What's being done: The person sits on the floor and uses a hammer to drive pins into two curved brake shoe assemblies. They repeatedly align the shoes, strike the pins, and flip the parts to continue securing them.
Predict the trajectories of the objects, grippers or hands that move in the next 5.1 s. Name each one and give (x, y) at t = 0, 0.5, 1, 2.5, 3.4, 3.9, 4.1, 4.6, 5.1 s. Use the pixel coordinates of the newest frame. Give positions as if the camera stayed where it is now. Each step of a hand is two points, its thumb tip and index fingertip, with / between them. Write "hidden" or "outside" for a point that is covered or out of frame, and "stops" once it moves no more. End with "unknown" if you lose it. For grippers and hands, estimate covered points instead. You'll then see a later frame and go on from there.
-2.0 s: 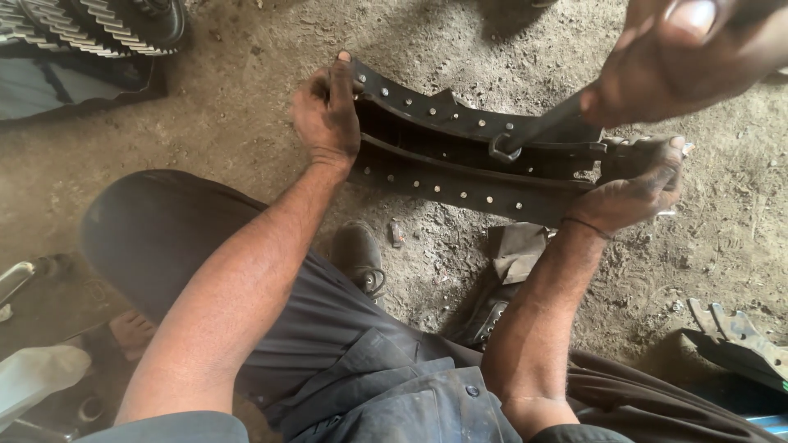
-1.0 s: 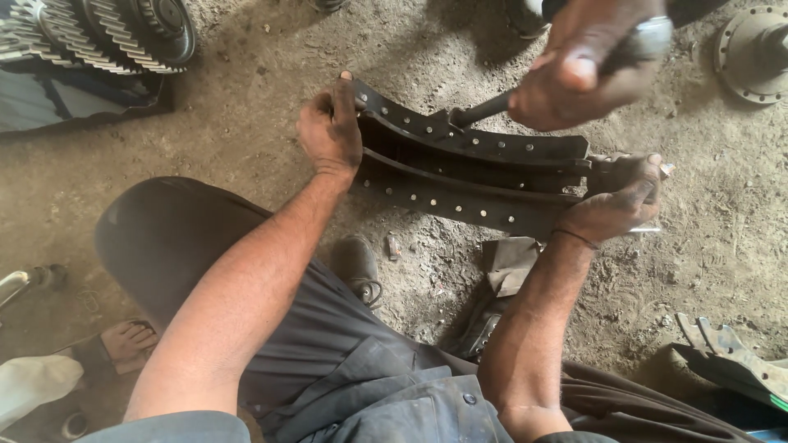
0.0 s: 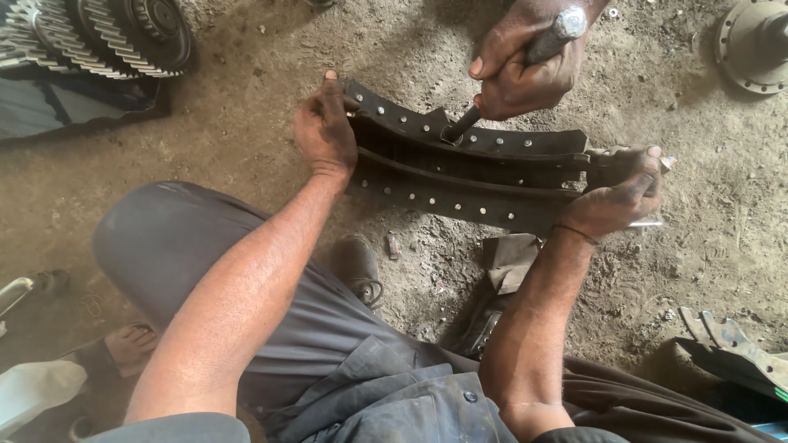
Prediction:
curved metal brake shoe with rivets: (464, 167) (463, 168) (464, 168) (473, 173) (489, 157) (497, 168) (477, 174) (457, 190) (465, 184)
left hand: (329, 78)/(350, 111) (326, 74)/(350, 111) (329, 72)/(350, 111) (356, 91)/(345, 98) (441, 201)/(469, 118) (449, 194)/(461, 146) (445, 191)/(452, 153) (438, 194)/(458, 147) (438, 195)/(460, 150)
right hand: (657, 170)/(632, 151) (657, 159)/(632, 152) (653, 162)/(640, 156) (657, 156)/(627, 162) (673, 101)/(636, 119) (670, 165)/(641, 168) (570, 206)/(574, 204) (497, 229)/(501, 224) (559, 219)/(549, 197)

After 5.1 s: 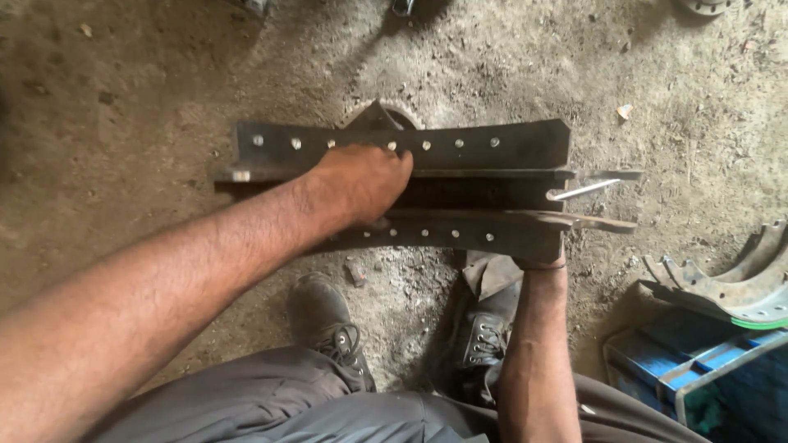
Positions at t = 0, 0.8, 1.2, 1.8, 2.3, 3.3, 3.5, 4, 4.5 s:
curved metal brake shoe with rivets: (412, 193) (414, 190) (408, 186) (408, 202) (375, 226) (339, 201) (333, 199) (328, 191) (331, 191)
left hand: (383, 228)/(397, 163) (388, 223)/(398, 167) (380, 224)/(386, 165) (198, 149)/(268, 139) (166, 210)/(210, 188) (122, 213)/(190, 211) (103, 204)/(193, 209) (69, 185)/(187, 206) (74, 174)/(162, 179)
right hand: (524, 206)/(508, 179) (518, 215)/(509, 205) (474, 258)/(475, 220) (495, 211)/(498, 195) (482, 237)/(477, 229) (431, 175)/(422, 152) (427, 173)/(420, 149) (425, 166)/(420, 144) (424, 164)/(420, 138)

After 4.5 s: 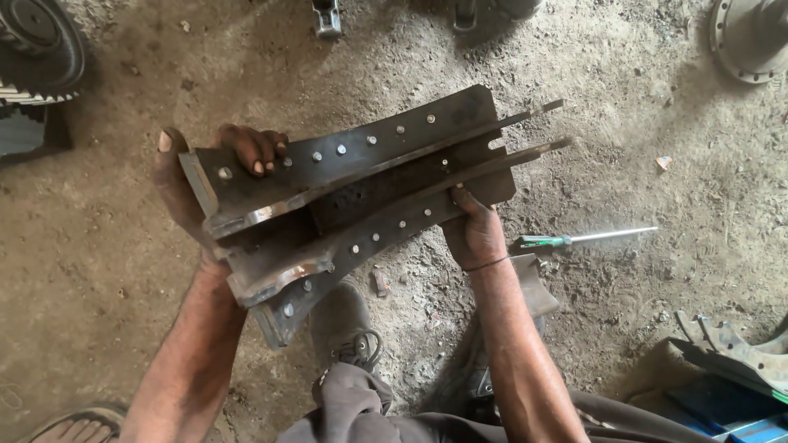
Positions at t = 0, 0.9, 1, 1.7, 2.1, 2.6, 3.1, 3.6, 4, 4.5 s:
curved metal brake shoe with rivets: (369, 197) (395, 185) (401, 184) (401, 176) (399, 173) (397, 169) (395, 166) (397, 169) (388, 166) (386, 162)
left hand: (158, 146)/(227, 162) (217, 72)/(265, 119) (221, 64)/(267, 116) (216, 59)/(305, 78) (224, 43)/(306, 71) (221, 28)/(296, 54) (218, 28)/(289, 59) (214, 31)/(299, 69) (207, 19)/(301, 59) (210, 49)/(304, 82)
right hand: (459, 186)/(457, 162) (508, 138)/(543, 123) (513, 140)/(547, 125) (524, 137)/(550, 127) (526, 139)/(549, 131) (522, 136)/(546, 129) (519, 135)/(546, 127) (522, 138)/(549, 133) (543, 146)/(544, 129) (467, 148)/(454, 142)

